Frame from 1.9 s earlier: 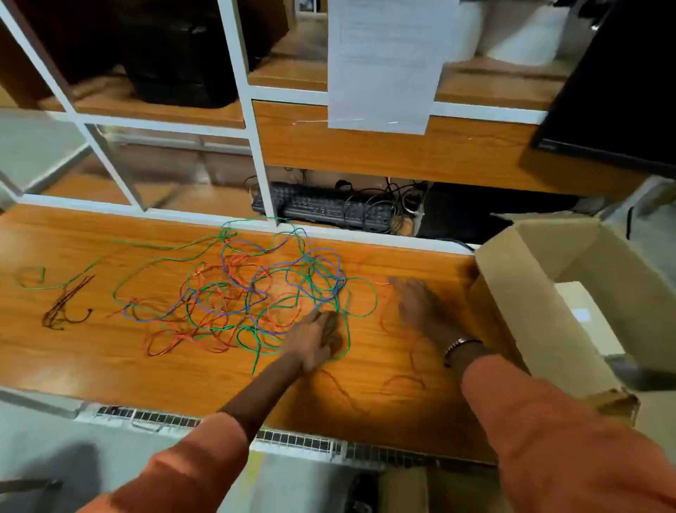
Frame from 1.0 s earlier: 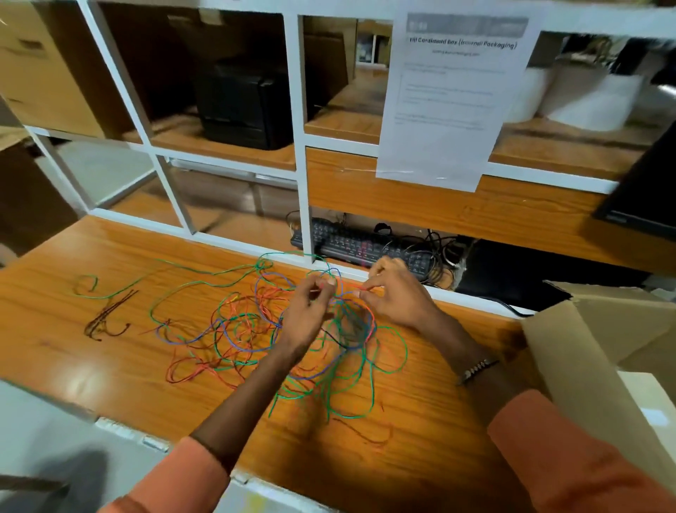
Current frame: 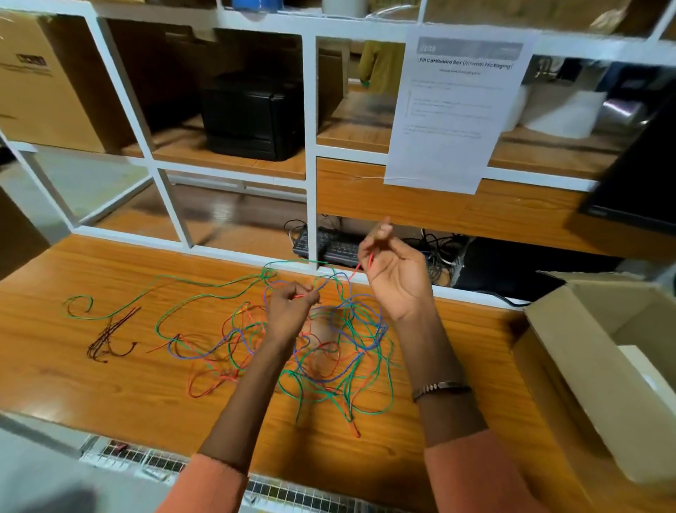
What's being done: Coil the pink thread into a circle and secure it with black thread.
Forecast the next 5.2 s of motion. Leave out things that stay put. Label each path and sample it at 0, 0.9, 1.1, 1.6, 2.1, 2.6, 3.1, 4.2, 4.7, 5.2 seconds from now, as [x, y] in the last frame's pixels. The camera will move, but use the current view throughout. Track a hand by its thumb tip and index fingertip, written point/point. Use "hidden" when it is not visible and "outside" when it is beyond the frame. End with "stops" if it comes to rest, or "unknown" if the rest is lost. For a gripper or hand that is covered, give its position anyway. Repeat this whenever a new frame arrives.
pink thread: [346, 277] [311, 304] [303, 306] [327, 287] [410, 288] [330, 325] [346, 308] [346, 346] [405, 284] [357, 344]
left hand: [318, 299]/[313, 302] [304, 271]/[306, 278] [288, 271]/[288, 280] [308, 293]/[300, 318] [346, 334]/[327, 362] [302, 278]/[305, 279] [314, 301]/[315, 334] [347, 330]/[326, 320] [333, 316]/[327, 346] [348, 316]/[349, 318]
right hand: [378, 237]/[376, 222] [319, 313]/[299, 307] [317, 320]/[296, 320] [344, 274]/[329, 269] [413, 279]/[423, 261] [334, 341]/[314, 324] [361, 273]/[351, 287] [339, 303]/[318, 362] [422, 256]/[394, 248] [344, 300]/[329, 332]

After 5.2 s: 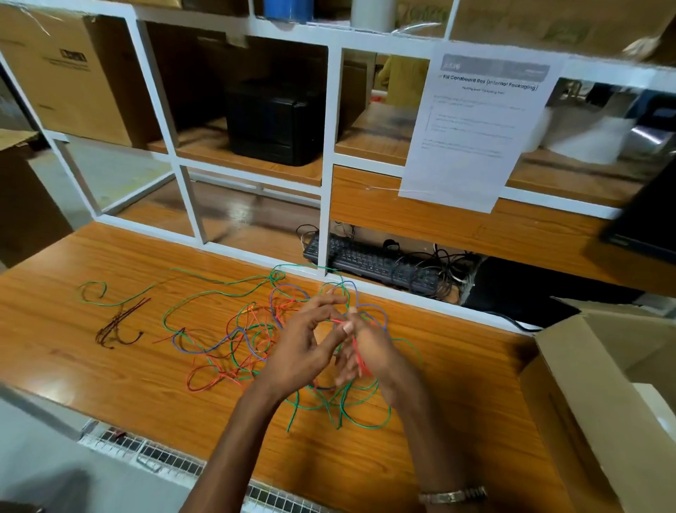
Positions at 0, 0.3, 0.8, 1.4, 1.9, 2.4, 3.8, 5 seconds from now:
pink thread: [357, 354] [350, 353] [362, 321] [386, 341] [335, 364] [400, 310] [417, 300] [398, 305]
left hand: [351, 326]/[352, 328] [347, 330]/[341, 338] [332, 311]/[321, 339] [344, 317]/[323, 333] [315, 300]/[330, 315] [341, 337]/[345, 360] [346, 344]/[344, 367] [333, 332]/[328, 365]
right hand: [348, 309]/[330, 340] [344, 304]/[308, 327] [379, 291]/[346, 290] [376, 326]/[377, 319] [327, 317]/[337, 381] [413, 273]/[384, 262] [427, 271]/[407, 258] [412, 275]/[370, 271]

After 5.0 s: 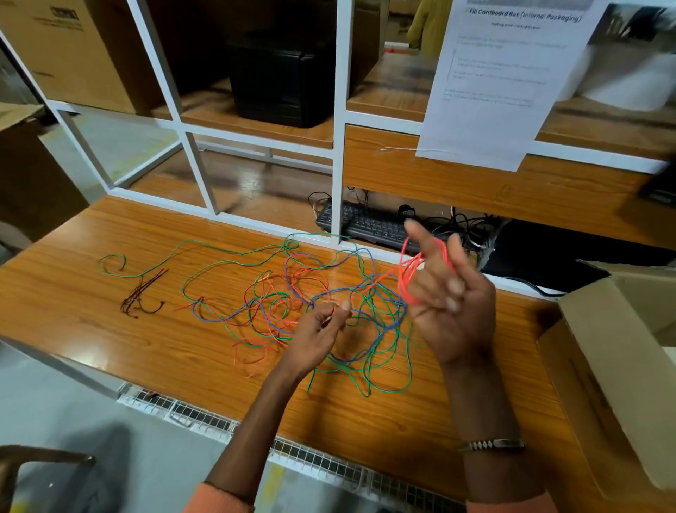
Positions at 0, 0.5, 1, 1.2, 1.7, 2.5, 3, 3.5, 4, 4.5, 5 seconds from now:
pink thread: [417, 271] [418, 299] [377, 331] [395, 299] [390, 305] [435, 288] [450, 298] [379, 335] [461, 288] [383, 333] [402, 319]
left hand: [350, 299]/[345, 331] [375, 302]/[368, 321] [352, 281]/[336, 305] [336, 284]/[332, 314] [377, 299]/[368, 322] [347, 303]/[349, 317] [359, 300]/[356, 314] [327, 278]/[327, 301] [347, 300]/[330, 310] [341, 277]/[329, 306] [333, 285]/[328, 321]
right hand: [433, 238]/[388, 235] [396, 267]/[393, 293] [362, 288]/[344, 361] [392, 268]/[363, 304] [371, 280]/[354, 284] [452, 257]/[418, 252] [401, 283]/[417, 300] [355, 333]/[357, 374] [474, 263]/[452, 250] [349, 320]/[354, 341] [411, 277]/[394, 332]

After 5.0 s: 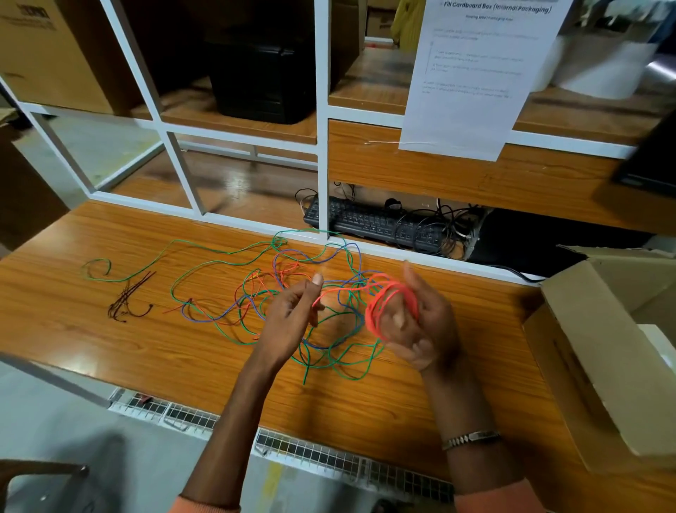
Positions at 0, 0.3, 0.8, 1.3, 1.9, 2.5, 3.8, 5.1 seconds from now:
pink thread: [390, 307] [435, 276] [383, 305] [364, 324] [408, 277] [355, 327] [341, 314] [332, 301]
left hand: [321, 277]/[318, 314] [334, 291]/[316, 326] [348, 295]/[344, 311] [315, 279]/[306, 299] [349, 311]/[338, 335] [345, 320]/[339, 314] [330, 302]/[328, 296] [319, 295]/[323, 282]
right hand: [396, 266]/[381, 319] [454, 252]/[423, 237] [365, 261]/[346, 281] [353, 276]/[326, 358] [424, 247]/[389, 242] [346, 273]/[323, 342] [341, 267]/[340, 291] [332, 278]/[314, 278]

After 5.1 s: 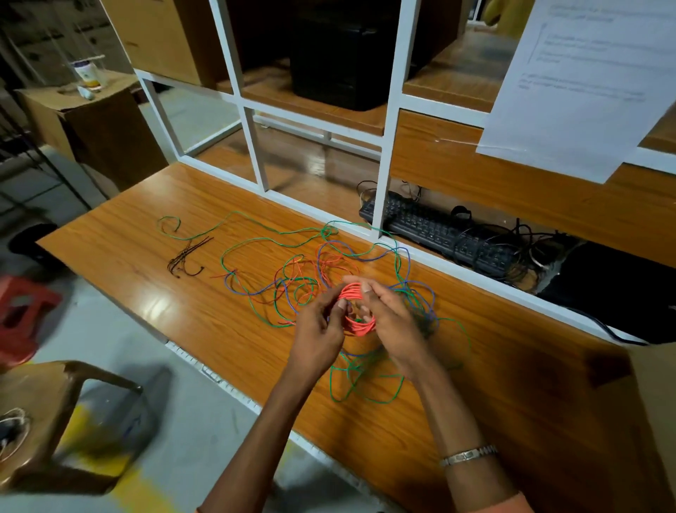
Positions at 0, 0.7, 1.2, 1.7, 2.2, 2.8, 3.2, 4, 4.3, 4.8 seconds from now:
pink thread: [356, 309] [213, 265] [123, 258] [125, 260] [152, 250] [160, 262] [175, 259] [235, 243] [228, 240] [218, 246]
short black thread piece: hidden hidden hidden [178, 256] [194, 241] [207, 249] [192, 247] [228, 248] [222, 245] [209, 250]
left hand: [343, 300]/[352, 286] [202, 257]/[213, 252] [105, 252]/[114, 249] [108, 254]/[118, 252] [138, 245]/[145, 240] [144, 256]/[153, 252] [160, 254]/[169, 251] [224, 242]/[232, 235] [218, 241]/[223, 228] [213, 248]/[219, 239]
right hand: [362, 284]/[343, 280] [216, 253]/[208, 251] [175, 248]/[183, 252] [173, 246]/[182, 249] [194, 233]/[195, 233] [206, 246]/[204, 244] [193, 245]/[190, 247] [232, 242]/[228, 245] [225, 239]/[223, 243] [208, 251]/[212, 247]

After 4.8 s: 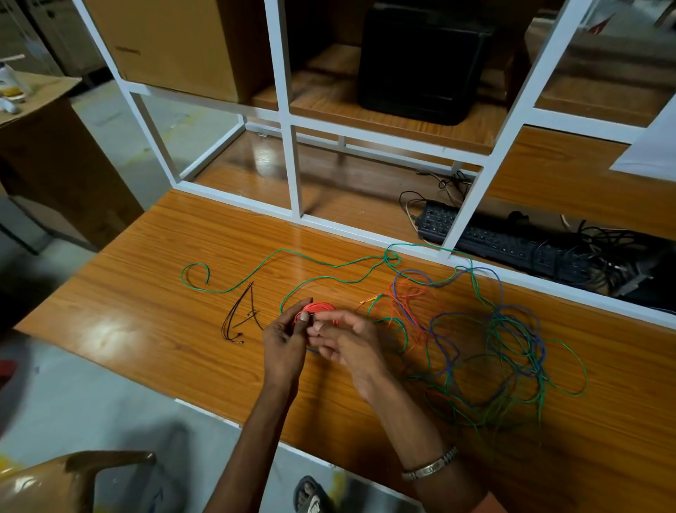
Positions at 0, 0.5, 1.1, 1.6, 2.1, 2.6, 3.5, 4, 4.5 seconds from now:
pink thread: [318, 313] [329, 318] [333, 324] [333, 326] [329, 320] [330, 320] [333, 328] stops
short black thread piece: [315, 323] [341, 301] [335, 313] [337, 319] [334, 310] [338, 311] [340, 318] stops
left hand: [307, 314]/[312, 302] [317, 306]/[324, 292] [321, 311]/[333, 299] [321, 315]/[336, 302] [318, 309]/[327, 294] [320, 311]/[332, 297] [323, 317]/[335, 304] stops
right hand: [316, 325]/[314, 317] [342, 298]/[339, 296] [339, 309]/[333, 316] [336, 314]/[333, 324] [337, 304]/[337, 309] [340, 308]/[338, 316] [343, 318]/[341, 320] [347, 319]/[341, 324] [350, 318]/[344, 321]

